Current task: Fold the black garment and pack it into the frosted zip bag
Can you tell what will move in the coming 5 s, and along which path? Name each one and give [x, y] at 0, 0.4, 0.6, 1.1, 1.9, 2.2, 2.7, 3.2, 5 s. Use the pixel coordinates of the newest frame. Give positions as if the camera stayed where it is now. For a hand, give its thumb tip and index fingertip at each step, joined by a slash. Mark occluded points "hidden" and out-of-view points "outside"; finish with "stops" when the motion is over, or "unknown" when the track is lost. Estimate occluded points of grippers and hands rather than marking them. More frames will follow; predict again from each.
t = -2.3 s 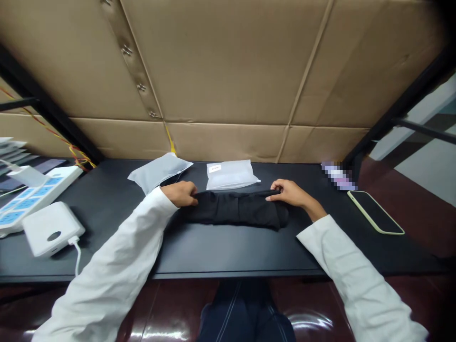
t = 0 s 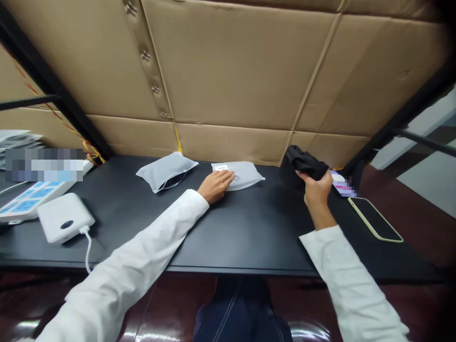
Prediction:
black garment: [306, 162] [233, 211] [239, 200] [242, 180] hidden hidden hidden hidden hidden
frosted zip bag with white label: [239, 175] [253, 187] [247, 180] [246, 179] [241, 178] [242, 177] [243, 177] stops
left hand: [224, 183]/[237, 177] [235, 195]/[246, 184] [234, 194]/[247, 182] [226, 186]/[241, 177] [238, 194]/[241, 196] [248, 200]/[246, 196] [245, 192]/[240, 193] [225, 180]/[221, 183] [224, 184]/[224, 179]
right hand: [299, 169]/[310, 160] [243, 214]/[229, 216] [249, 201]/[234, 193] [239, 196]/[230, 187] [250, 200]/[245, 201] [251, 197]/[245, 197] [253, 191]/[248, 193] [273, 178]/[273, 179] [227, 249]/[211, 243]

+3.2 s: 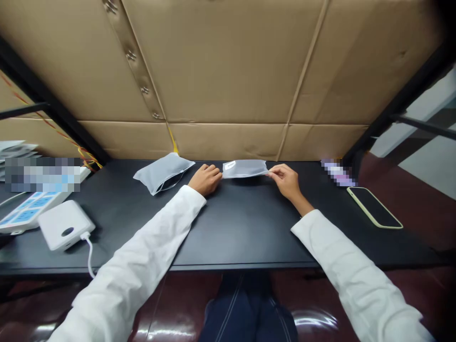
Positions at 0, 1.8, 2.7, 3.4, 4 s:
frosted zip bag with white label: [245, 169] [243, 172] [241, 170] [242, 169] [236, 175]
left hand: [222, 177]/[218, 181] [221, 182]/[221, 177] [225, 181]/[222, 187] [220, 178]/[220, 182] [234, 190]/[238, 182]
right hand: [269, 172]/[270, 174] [222, 247]/[206, 242] [259, 177]/[259, 182] [269, 175]/[269, 177] [254, 185]/[253, 183]

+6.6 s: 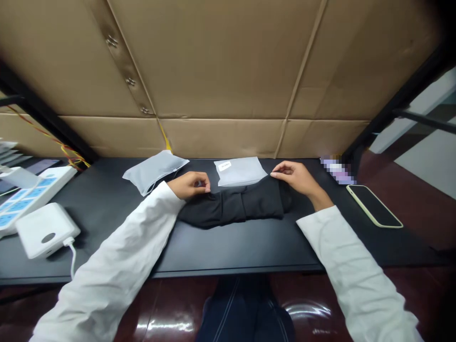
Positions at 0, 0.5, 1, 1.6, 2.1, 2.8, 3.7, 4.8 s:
black garment: [235, 204] [239, 195] [239, 220] [233, 200] [231, 202] [244, 208] [244, 224] [251, 196]
left hand: [214, 192]/[208, 193] [212, 182]/[210, 181] [210, 241]/[207, 235] [208, 195]/[198, 192] [198, 177]/[190, 168] [236, 217]/[243, 219] [245, 215]/[238, 207] [228, 190]/[228, 191]
right hand: [271, 178]/[273, 174] [271, 184]/[272, 177] [279, 221]/[270, 217] [264, 182]/[260, 178] [263, 202]/[263, 195] [258, 206]/[249, 192] [246, 225]/[244, 210] [251, 185]/[249, 180]

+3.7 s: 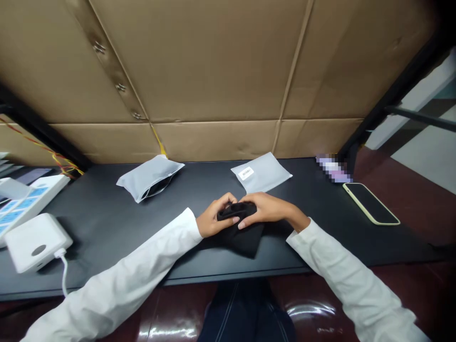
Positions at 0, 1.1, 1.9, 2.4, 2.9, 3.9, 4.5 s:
black garment: [240, 228] [247, 199] [239, 189] [222, 208] hidden hidden hidden
frosted zip bag with white label: [261, 174] [228, 180] [215, 180] [234, 181] [236, 182] [217, 182] [232, 176]
left hand: [240, 219]/[234, 210] [224, 194]/[224, 194] [227, 198]/[222, 201] [223, 193]/[226, 179] [225, 198]/[244, 186] [231, 206]/[231, 199] [217, 183]/[214, 185]
right hand: [242, 229]/[241, 214] [247, 188]/[245, 183] [247, 198]/[245, 181] [241, 205]/[220, 201] unknown

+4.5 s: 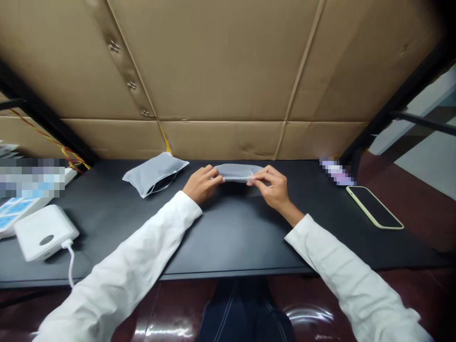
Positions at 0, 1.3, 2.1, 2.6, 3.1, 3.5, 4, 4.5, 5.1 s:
frosted zip bag with white label: [238, 173] [237, 181] [238, 180] [241, 185] [238, 184] [237, 185] [240, 181] [240, 175] [239, 172]
left hand: [221, 181]/[218, 183] [236, 196]/[239, 193] [223, 191]/[229, 190] [234, 201]/[239, 195] [236, 199]/[236, 196] [236, 197]/[239, 196] [230, 190]/[228, 193] [220, 188]/[216, 191] [216, 193]/[214, 175]
right hand: [254, 177]/[252, 179] [243, 192]/[240, 195] [250, 188]/[246, 189] [248, 193]/[244, 196] [245, 195]/[242, 196] [245, 195]/[242, 197] [252, 188]/[250, 191] [259, 183]/[256, 184] [271, 179]/[272, 171]

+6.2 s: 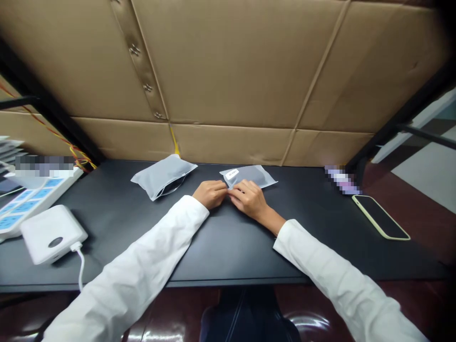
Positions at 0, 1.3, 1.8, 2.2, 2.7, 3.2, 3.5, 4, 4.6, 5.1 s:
black garment: hidden hidden hidden hidden hidden [247, 188] [245, 193] [257, 191] [251, 202] [238, 217]
left hand: [228, 192]/[226, 197] [237, 188]/[234, 187] unknown
right hand: [232, 195]/[229, 195] [271, 185]/[267, 181] [270, 186]/[267, 181] [267, 188]/[266, 182] [268, 186]/[266, 186] [252, 196]/[244, 188] [249, 195]/[244, 189] [265, 192]/[265, 191] [261, 183]/[261, 185] [256, 209]/[249, 188]

